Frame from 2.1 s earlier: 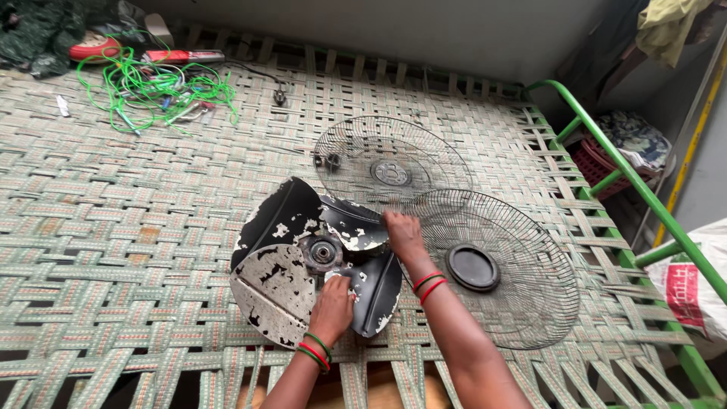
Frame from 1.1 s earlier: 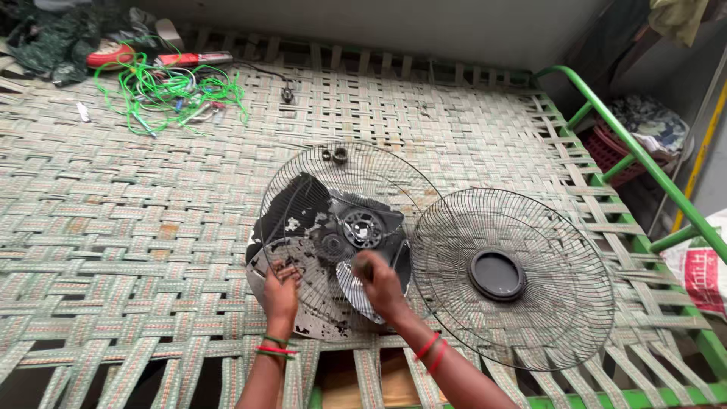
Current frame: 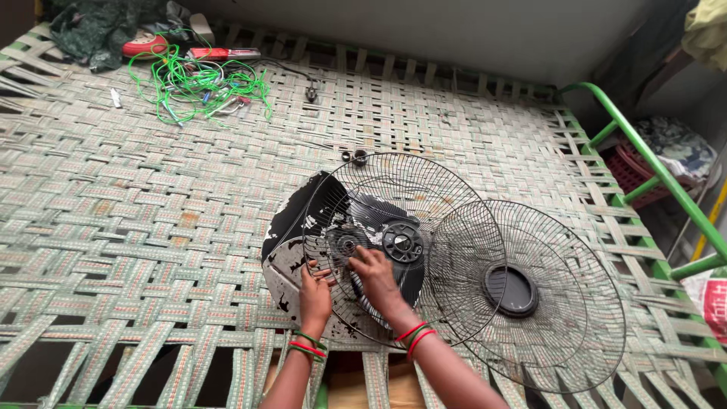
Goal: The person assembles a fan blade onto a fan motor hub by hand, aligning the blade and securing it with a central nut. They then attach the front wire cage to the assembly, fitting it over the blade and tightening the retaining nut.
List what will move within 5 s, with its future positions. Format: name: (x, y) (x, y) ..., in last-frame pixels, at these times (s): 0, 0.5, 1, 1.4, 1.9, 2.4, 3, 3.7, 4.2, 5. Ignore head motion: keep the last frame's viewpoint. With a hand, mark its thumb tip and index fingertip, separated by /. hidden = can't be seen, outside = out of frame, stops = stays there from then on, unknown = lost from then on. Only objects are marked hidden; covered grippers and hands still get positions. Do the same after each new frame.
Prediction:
small dark olive scrubbing pad: (356, 254) (350, 255) (367, 243) (380, 244) (348, 257) (347, 252) (373, 236) (338, 239) (310, 248) (382, 247)
left hand: (321, 279)/(315, 263) (318, 279)/(309, 262) (320, 280)/(300, 254) (317, 280)/(298, 247) (319, 287)/(297, 257) (322, 289)/(297, 256) (327, 298)/(303, 265) (323, 293)/(297, 261) stops
right hand: (361, 273)/(350, 262) (352, 267)/(347, 255) (365, 254)/(365, 240) (383, 255)/(382, 242) (351, 266)/(352, 251) (355, 263)/(347, 252) (376, 242)/(371, 232) (336, 246)/(337, 241) (324, 258)/(311, 246) (381, 255)/(378, 244)

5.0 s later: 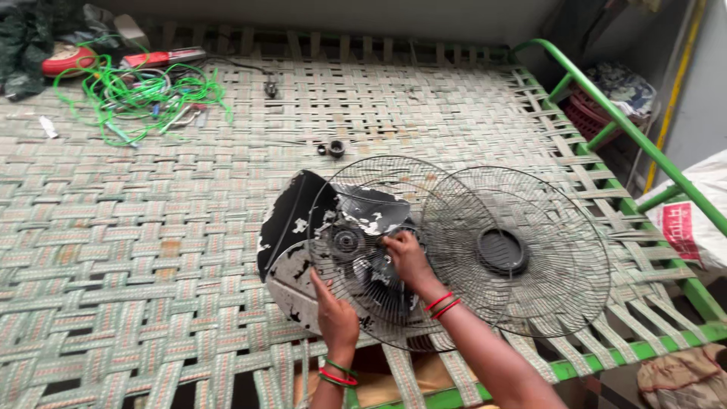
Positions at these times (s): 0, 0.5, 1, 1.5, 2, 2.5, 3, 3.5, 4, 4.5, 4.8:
black wire fan grille with perforated centre ring: (403, 244) (416, 244) (407, 245) (411, 245) (414, 245) (414, 247) (414, 248) (413, 249) (415, 250) (418, 248) (420, 245)
small dark olive scrubbing pad: (387, 241) (394, 258) (387, 260) (386, 242) (383, 239) (379, 250) (380, 258) (375, 254) (352, 241) (353, 243) (379, 236)
left hand: (339, 301)/(308, 269) (349, 296)/(329, 263) (381, 299)/(363, 249) (386, 302)/(362, 250) (391, 304)/(363, 252) (390, 303)/(362, 252) (391, 304)/(359, 255) (388, 304)/(357, 255) (387, 301)/(352, 256) (392, 302)/(346, 255) (394, 297)/(344, 254)
right hand: (388, 248)/(383, 239) (391, 268)/(389, 256) (391, 272)/(385, 260) (388, 251)/(384, 241) (382, 246)/(380, 236) (383, 260)/(378, 246) (382, 267)/(378, 256) (381, 265)/(374, 253) (361, 252)/(351, 241) (356, 255)/(349, 246) (382, 247)/(377, 235)

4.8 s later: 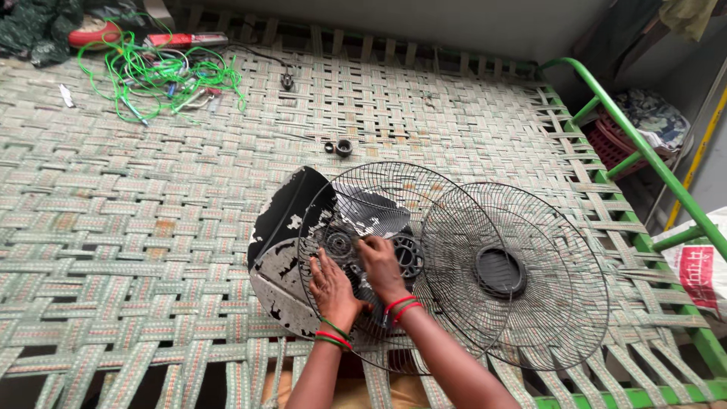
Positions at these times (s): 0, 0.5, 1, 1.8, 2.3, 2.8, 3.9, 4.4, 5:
small dark olive scrubbing pad: (361, 243) (333, 247) (326, 248) (351, 272) (366, 260) (320, 236) (325, 236) (312, 230) (321, 220)
left hand: (369, 307)/(323, 258) (342, 285)/(322, 255) (339, 277)/(320, 253) (341, 290)/(326, 257) (372, 286)/(384, 262) (341, 257)/(328, 233) (327, 253)/(327, 246) (321, 241)/(317, 239) (320, 233)/(322, 230)
right hand: (364, 254)/(360, 242) (352, 259)/(342, 240) (330, 275)/(320, 256) (358, 292)/(353, 280) (388, 285)/(379, 277) (399, 271)/(395, 266) stops

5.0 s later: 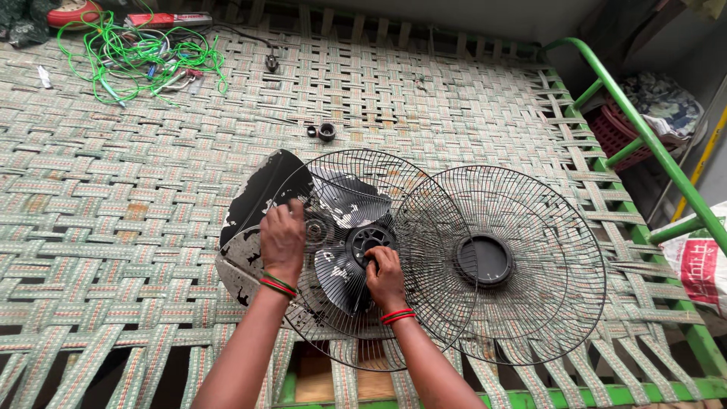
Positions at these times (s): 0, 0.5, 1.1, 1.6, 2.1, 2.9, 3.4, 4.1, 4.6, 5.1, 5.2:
small dark olive scrubbing pad: (289, 206) (347, 239) (294, 234) (318, 228) (340, 238) (299, 222) (328, 237) (304, 233) (315, 230) (371, 231) (367, 242)
left hand: (287, 219)/(289, 215) (347, 250)/(346, 236) (299, 253)/(303, 232) (325, 249)/(322, 239) (343, 256)/(343, 238) (307, 242)/(309, 226) (329, 253)/(328, 244) (313, 250)/(312, 232) (319, 253)/(325, 241) (369, 279)/(342, 233) (370, 279)/(343, 233)
right hand: (371, 261)/(369, 255) (372, 261)/(370, 254) (372, 260)/(369, 254) (371, 259)/(369, 252) (370, 258)/(368, 252) (372, 260)/(370, 253) (372, 260)/(369, 254) (371, 261)/(369, 256) (368, 264)/(366, 239) (391, 235)/(378, 223) (385, 246)/(373, 236)

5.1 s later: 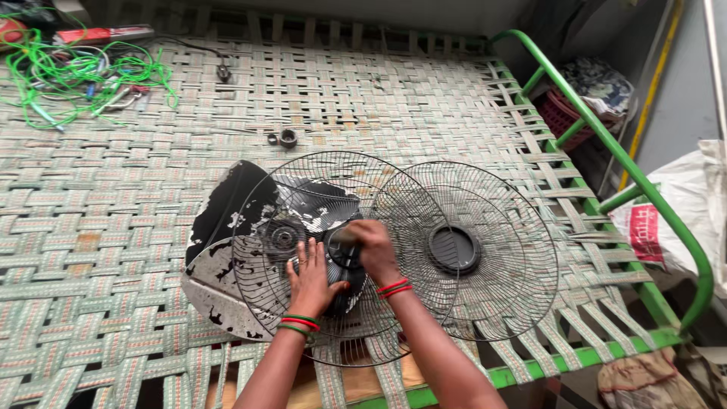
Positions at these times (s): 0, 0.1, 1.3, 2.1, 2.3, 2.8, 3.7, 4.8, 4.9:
black wire fan grille with perforated centre ring: (348, 247) (347, 246) (353, 246) (352, 247) (349, 248) (376, 232) (381, 225) (389, 234) (391, 232)
small dark olive scrubbing pad: (344, 236) (341, 248) (399, 283) (353, 270) (345, 276) (344, 240) (336, 260) (331, 273) (359, 231)
left hand: (347, 284)/(316, 241) (347, 285)/(316, 242) (334, 281)/(311, 243) (259, 255)/(229, 235) (245, 255)/(238, 245) (265, 251)/(260, 244) (288, 260)/(279, 252) (294, 266)/(285, 258) (295, 271)/(285, 263)
right hand: (365, 238)/(351, 228) (360, 249)/(347, 241) (405, 288)/(402, 279) (363, 272)/(359, 264) (354, 284)/(350, 273) (352, 255)/(343, 238) (344, 272)/(333, 260) (341, 277)/(330, 268) (360, 250)/(354, 237)

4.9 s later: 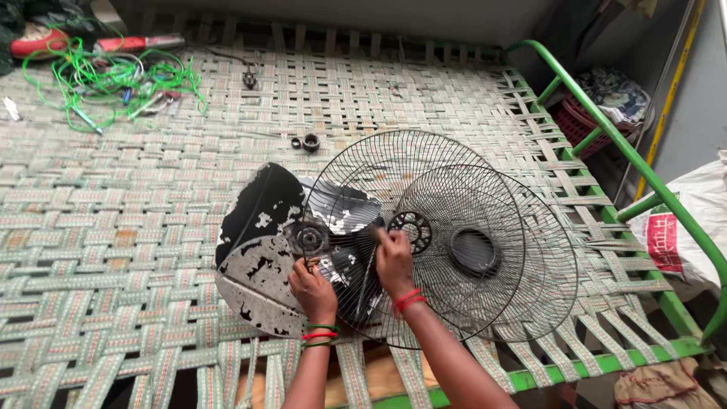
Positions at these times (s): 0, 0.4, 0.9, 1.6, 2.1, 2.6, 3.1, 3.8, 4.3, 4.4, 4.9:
black wire fan grille with perforated centre ring: (410, 233) (409, 241) (408, 239) (402, 242) stops
small dark olive scrubbing pad: (378, 231) (355, 248) (355, 246) (379, 229) (374, 222) (364, 226) (359, 233) (359, 237) (324, 245) (312, 259) (348, 240)
left hand: (316, 268)/(307, 260) (319, 269)/(307, 259) (315, 271)/(302, 260) (312, 277)/(293, 252) (311, 281)/(289, 258) (317, 284)/(296, 259) (315, 286)/(293, 263) (318, 289)/(294, 264) (320, 289)/(297, 265) (320, 289)/(296, 265) (316, 285)/(295, 263)
right hand: (379, 250)/(373, 236) (362, 261)/(357, 253) (358, 253)/(358, 252) (374, 240)/(377, 226) (369, 237)/(371, 224) (363, 241)/(364, 233) (359, 242)/(358, 234) (356, 250)/(364, 231) (328, 257)/(328, 250) (316, 261)/(313, 255) (351, 248)/(347, 236)

